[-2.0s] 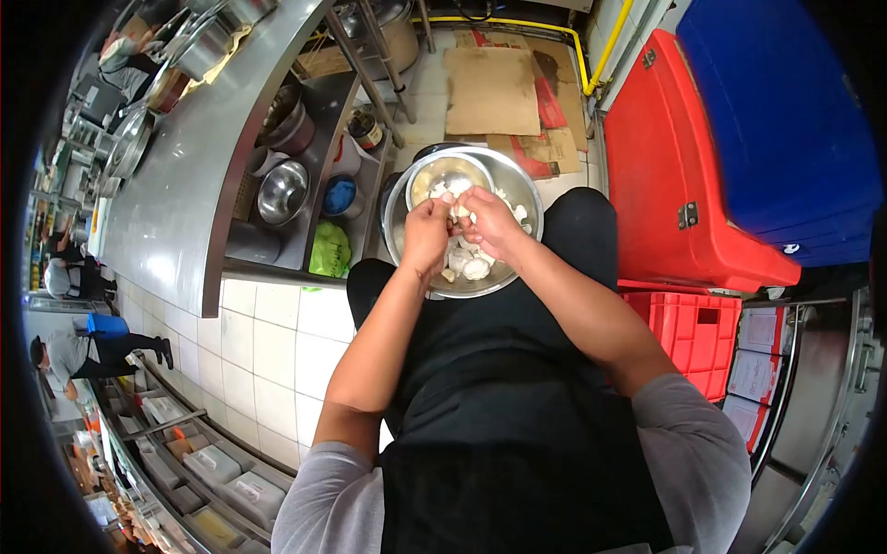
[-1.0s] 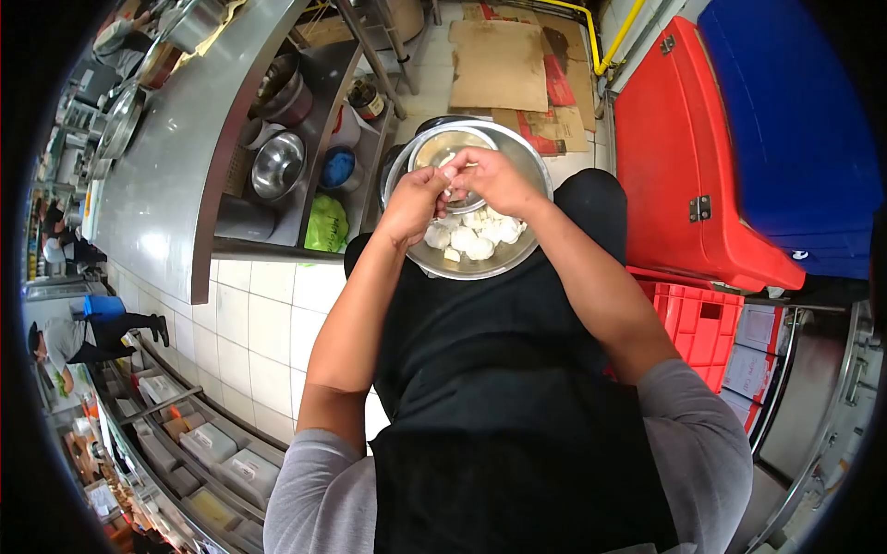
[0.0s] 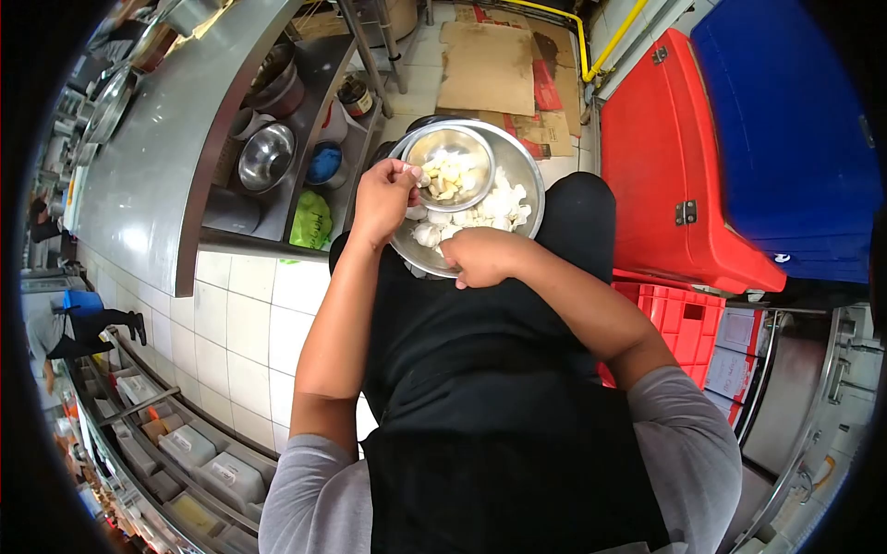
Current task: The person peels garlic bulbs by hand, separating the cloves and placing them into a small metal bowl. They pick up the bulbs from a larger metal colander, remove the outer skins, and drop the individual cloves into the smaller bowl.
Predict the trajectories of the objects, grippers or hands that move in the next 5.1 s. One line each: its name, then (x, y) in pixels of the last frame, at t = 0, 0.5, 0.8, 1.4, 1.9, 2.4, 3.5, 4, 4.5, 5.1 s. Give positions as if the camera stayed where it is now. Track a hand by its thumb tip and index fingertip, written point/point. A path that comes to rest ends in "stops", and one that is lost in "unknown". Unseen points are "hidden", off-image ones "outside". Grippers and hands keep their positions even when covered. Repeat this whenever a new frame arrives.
white garlic bulb: (450, 236) (450, 236) (450, 236) (448, 236) (443, 207) (453, 209) (443, 208) (433, 205) (428, 211) (429, 212)
pale garlic clove: (456, 254) (469, 256) (478, 257) (463, 241) hidden hidden hidden hidden hidden hidden
left hand: (418, 168)/(417, 175) (429, 187)/(421, 184) (426, 186)/(417, 186) (448, 243)/(445, 229) (451, 211)/(454, 194) (470, 221)/(466, 188) (449, 202)/(458, 191) (455, 200)/(449, 192) (435, 209)/(438, 195) (433, 211)/(438, 196)
right hand: (460, 280)/(456, 265) (488, 277)/(474, 268) (485, 267)/(470, 262) (473, 252)/(468, 232) (463, 212)/(466, 198) (474, 211)/(478, 207) (456, 219)/(455, 207) (458, 219)/(462, 212) (778, 342)/(726, 381) (839, 402)/(820, 437)

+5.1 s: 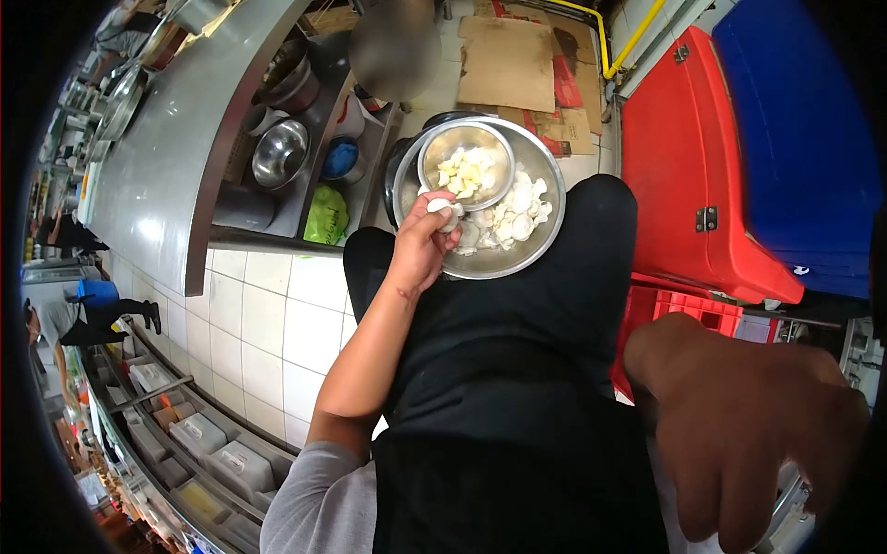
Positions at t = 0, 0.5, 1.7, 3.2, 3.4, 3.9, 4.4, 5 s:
white garlic bulb: (443, 212) (450, 210) (463, 212) (457, 213) (466, 211) (466, 217) (453, 210) (458, 217)
left hand: (447, 212)/(452, 196) (456, 199)/(460, 195) (467, 206)/(473, 200) (463, 215)/(471, 194) (463, 211)/(474, 194) (474, 210)/(472, 199) (465, 212)/(462, 202) (478, 213)/(475, 207)

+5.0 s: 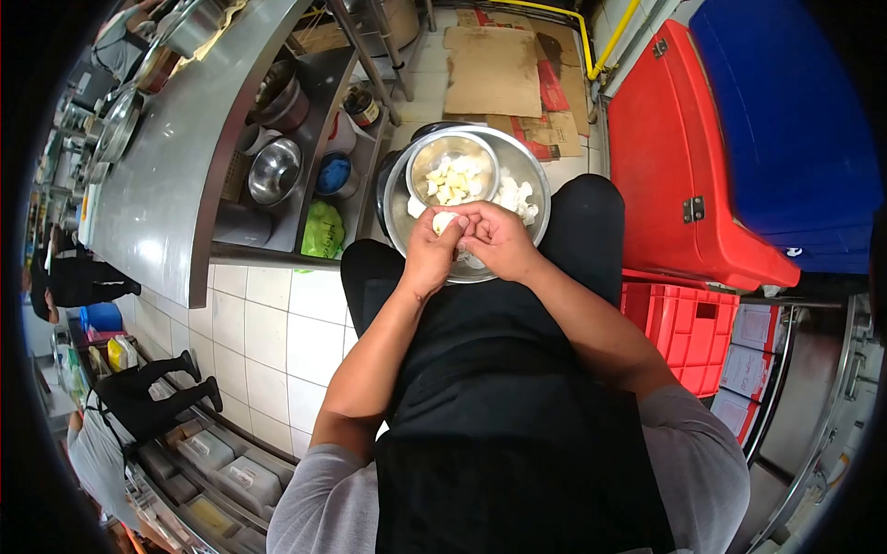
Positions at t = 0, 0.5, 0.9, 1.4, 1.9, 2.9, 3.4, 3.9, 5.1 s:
white garlic bulb: (445, 223) (451, 221) (444, 221) (452, 226) (451, 233) (458, 234) (461, 230) (464, 234) (461, 223)
left hand: (464, 218)/(461, 213) (451, 216)/(459, 208) (457, 216)/(453, 209) (457, 224)/(454, 208) (465, 249)/(458, 224) (462, 242)/(459, 227) (475, 248)/(465, 219) (474, 249)/(463, 224) (455, 216)/(455, 224)
right hand: (459, 244)/(451, 213) (473, 214)/(471, 210) (461, 241)/(462, 226) (470, 225)/(471, 220) (466, 227)/(461, 226) (459, 242)/(461, 224) (468, 233)/(467, 217) (473, 233)/(462, 224) (469, 222)/(468, 228)

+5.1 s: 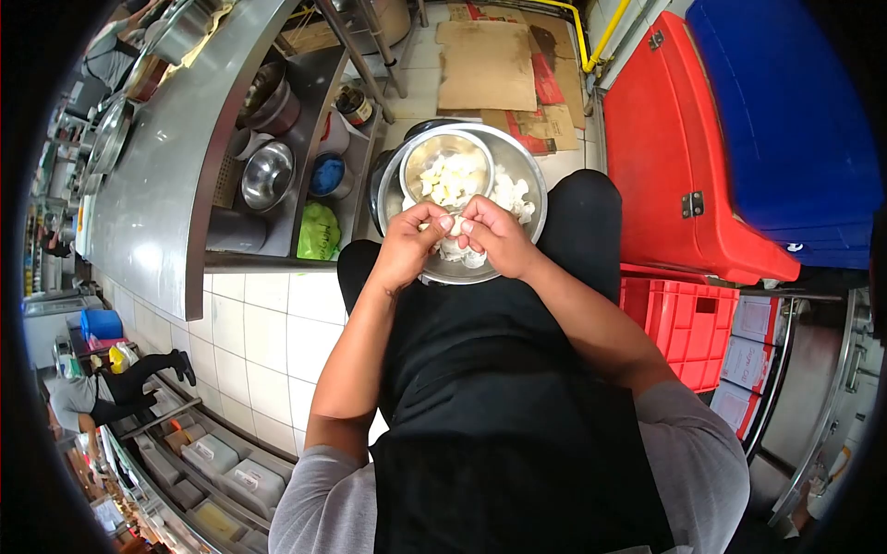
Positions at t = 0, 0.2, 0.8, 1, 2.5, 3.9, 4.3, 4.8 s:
white garlic bulb: (456, 224) (460, 223) (457, 217) (456, 221) (406, 212) (396, 216) (393, 211) (383, 215)
left hand: (449, 218)/(449, 226) (454, 217)/(457, 223) (453, 211)/(456, 219) (455, 217)/(455, 230) (403, 216)/(398, 204) (392, 221)/(392, 211) (389, 215)/(388, 203) (379, 216)/(378, 207)
right hand: (464, 223)/(463, 229) (471, 210)/(467, 218) (468, 209)/(464, 209) (458, 225)/(462, 225) (478, 194)/(472, 185) (462, 183)/(457, 186) (438, 205)/(431, 187) (433, 185)/(438, 182)

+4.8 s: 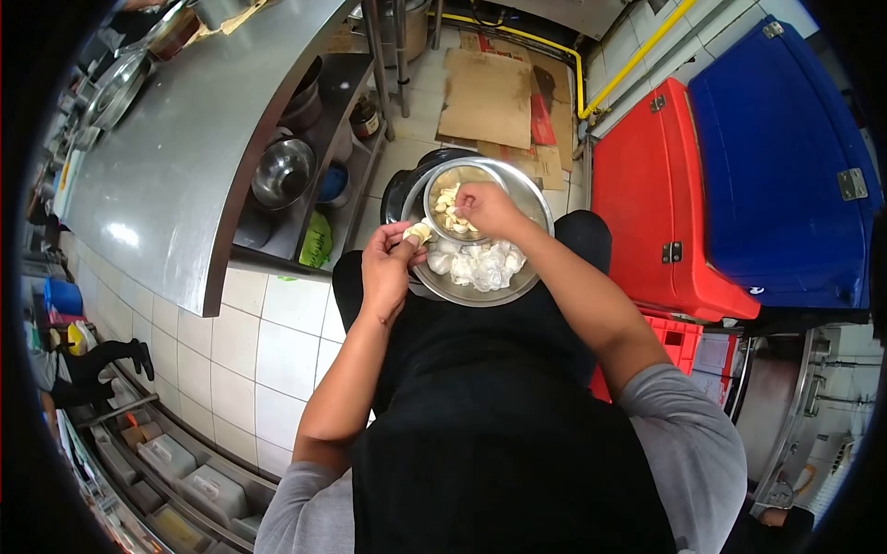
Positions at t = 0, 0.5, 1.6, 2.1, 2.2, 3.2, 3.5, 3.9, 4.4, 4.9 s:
white garlic bulb: (417, 234) (426, 226) hidden (414, 226) (418, 227) (468, 233) (478, 221) (485, 219) (482, 225) (477, 215)
left hand: (414, 235)/(412, 225) (441, 223)/(446, 220) (466, 215)/(455, 202) (426, 228)/(424, 218) (429, 229)/(427, 218) (476, 240)/(470, 224) (486, 226)/(482, 211) (490, 228)/(486, 214) (489, 234)/(484, 221) (477, 222)/(477, 210)
right hand: (458, 212)/(462, 209) (472, 215)/(478, 210) (493, 218)/(491, 213) (508, 242)/(500, 242) (500, 230)/(490, 227) (474, 234)/(477, 229) (491, 210)/(487, 210) (491, 219)/(493, 214) (491, 217)/(487, 215) (483, 215)/(481, 211)

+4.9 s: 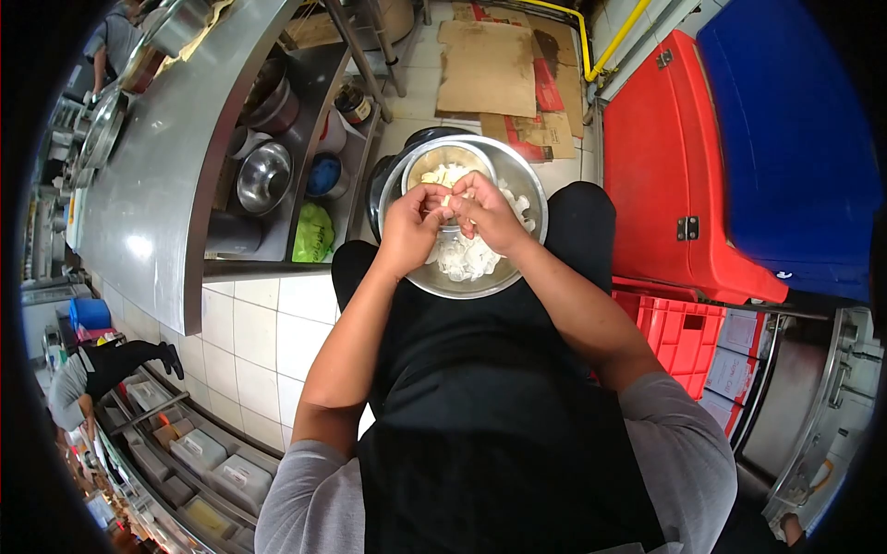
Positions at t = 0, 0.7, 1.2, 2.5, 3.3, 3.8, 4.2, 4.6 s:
white garlic bulb: hidden hidden hidden hidden (439, 241) (448, 233) (452, 234) (457, 235)
left hand: (449, 211)/(449, 197) (463, 221)/(455, 207) (437, 189)/(445, 207) (430, 261)/(422, 245) (448, 258)/(442, 224) (438, 205)/(450, 219) (452, 210)/(449, 224) (453, 201)/(457, 216)
right hand: (455, 202)/(454, 197) (468, 199)/(465, 208) (448, 209)/(447, 214) (456, 207)/(456, 200) (453, 241)/(460, 239) (455, 231)/(460, 238) (461, 228)/(460, 237) (463, 233)/(465, 234)

